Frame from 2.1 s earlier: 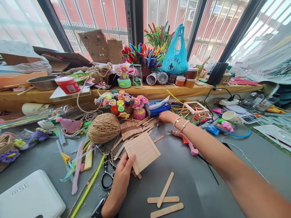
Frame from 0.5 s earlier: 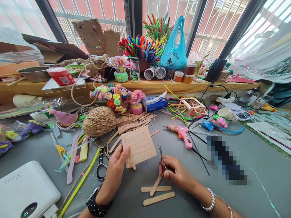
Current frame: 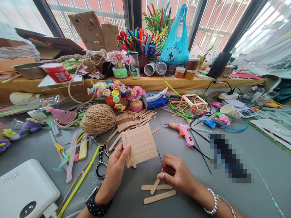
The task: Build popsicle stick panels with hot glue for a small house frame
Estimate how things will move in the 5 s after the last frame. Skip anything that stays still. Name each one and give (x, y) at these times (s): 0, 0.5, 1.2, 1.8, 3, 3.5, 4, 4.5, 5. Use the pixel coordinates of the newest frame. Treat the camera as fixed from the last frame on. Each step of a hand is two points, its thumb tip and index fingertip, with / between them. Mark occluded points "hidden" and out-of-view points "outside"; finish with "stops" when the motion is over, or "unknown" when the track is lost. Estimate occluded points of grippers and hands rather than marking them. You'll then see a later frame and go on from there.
small silver scissors: (162, 166) (160, 167) (159, 164) (159, 165) (160, 159) (159, 165) (159, 166) (159, 162) (163, 165)
left hand: (130, 145)/(133, 138) (130, 145)/(133, 138) (135, 147)/(133, 140) stops
right hand: (156, 177)/(166, 177) (154, 178)/(166, 179) (154, 178)/(165, 179) (155, 173)/(166, 180) (159, 165)/(168, 174) (155, 177)/(166, 178) (155, 173)/(165, 179) (156, 169)/(166, 179) (158, 171)/(167, 179)

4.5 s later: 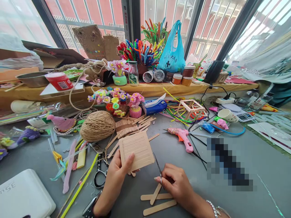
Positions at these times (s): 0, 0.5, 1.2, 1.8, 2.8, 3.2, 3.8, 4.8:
square popsicle stick panel: (136, 151) (137, 152) (138, 153) (138, 153) (137, 152) (142, 156) (148, 160) (148, 160)
small silver scissors: (159, 169) (162, 173) (161, 176) (160, 175) (164, 165) (167, 161) (158, 171) (153, 176)
left hand: (135, 152)/(132, 147) (135, 153)/(132, 146) (136, 154)/(132, 144) (137, 155)/(132, 144) (135, 153)/(133, 147) (139, 156)/(136, 148) (138, 159)/(142, 151) (138, 161)/(138, 169)
right hand: (156, 177)/(166, 187) (158, 178)/(168, 187) (155, 185)/(167, 188) (155, 183)/(168, 186) (160, 173)/(172, 180) (164, 168)/(170, 180) (157, 183)/(165, 182) (158, 186)/(163, 182)

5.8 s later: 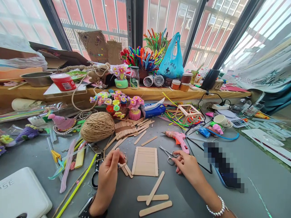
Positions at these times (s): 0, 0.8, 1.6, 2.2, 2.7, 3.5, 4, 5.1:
square popsicle stick panel: (145, 161) (145, 161) (143, 161) (143, 158) (147, 164) (150, 163) (151, 185) (151, 166)
left hand: (119, 151)/(122, 157) (139, 162)/(138, 148) (135, 155)/(129, 143) (133, 155)/(129, 146) (136, 158)/(138, 155) (137, 159)/(139, 162) (140, 161)/(142, 158) (139, 166)/(143, 165)
right hand: (173, 157)/(171, 155) (154, 184)/(158, 156) (153, 184)/(155, 155) (153, 156)/(151, 154) (157, 159)/(155, 160) (161, 157)/(160, 161) (158, 164)/(159, 172) (162, 166)/(158, 166)

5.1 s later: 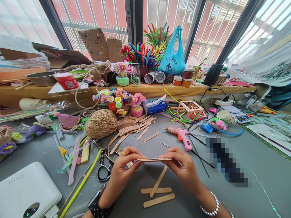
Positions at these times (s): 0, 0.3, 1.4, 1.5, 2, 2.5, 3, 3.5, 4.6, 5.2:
square popsicle stick panel: (154, 160) (154, 158) (152, 151) (152, 150) (153, 154) (152, 154) (152, 154) (152, 153) (152, 155) (152, 172)
left hand: (142, 160)/(146, 160) (143, 162)/(147, 159) (145, 166)/(149, 163) (144, 166)/(148, 163) (145, 167)/(148, 163) (145, 166)/(148, 163) (145, 165)/(148, 162) (144, 165)/(148, 162) (140, 162)/(143, 159) (143, 154)/(143, 159)
right hand: (164, 160)/(160, 160) (164, 161)/(159, 157) (163, 167)/(159, 158) (164, 166)/(160, 160) (165, 169)/(160, 167) (165, 165)/(163, 167) (165, 164)/(164, 167) (166, 161)/(166, 167) (165, 160)/(162, 150) (164, 152)/(164, 161)

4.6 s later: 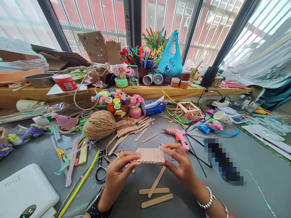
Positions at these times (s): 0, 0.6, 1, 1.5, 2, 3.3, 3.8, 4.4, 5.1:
square popsicle stick panel: (150, 156) (151, 172) (153, 173) (151, 174) (150, 176) (148, 167) (151, 163) (150, 162) (149, 155)
left hand: (138, 162)/(141, 159) (141, 154)/(142, 159) (141, 154)/(138, 168) (141, 156)/(141, 165) (142, 156)/(141, 166) (135, 151)/(141, 166) (147, 162)/(144, 175) (143, 155)/(140, 167) (135, 150)/(135, 161)
right hand: (163, 160)/(160, 150) (162, 153)/(162, 161) (163, 150)/(164, 160) (162, 151)/(164, 161) (160, 154)/(161, 163) (160, 153)/(162, 164) (164, 150)/(162, 161) (164, 149)/(166, 161) (165, 148)/(163, 161)

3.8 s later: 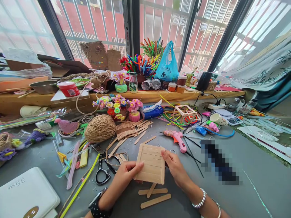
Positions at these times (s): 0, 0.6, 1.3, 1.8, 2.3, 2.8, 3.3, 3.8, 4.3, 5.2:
square popsicle stick panel: (150, 163) (149, 162) (148, 156) (147, 150) (147, 150) (148, 149) (150, 147) (149, 146) (148, 159) (148, 161)
wooden popsicle stick: (152, 189) (152, 189) (152, 189) (152, 189) (152, 189) (152, 189) (152, 189) (152, 189) (152, 189) (157, 156)
left hand: (146, 163)/(143, 176) (142, 156)/(140, 169) (134, 152)/(135, 162) (148, 165)/(144, 173) (147, 163)/(145, 173) (146, 161)/(145, 171) (143, 156)/(143, 167) (143, 157)/(142, 163) (142, 162)/(142, 154) (149, 167)/(145, 150)
right hand: (162, 151)/(161, 162) (162, 150)/(164, 162) (163, 149)/(161, 162) (161, 153)/(159, 162) (159, 155)/(160, 164) (160, 152)/(160, 163) (161, 149)/(162, 159) (161, 152)/(162, 161) (161, 153)/(163, 157) (173, 163)/(170, 167)

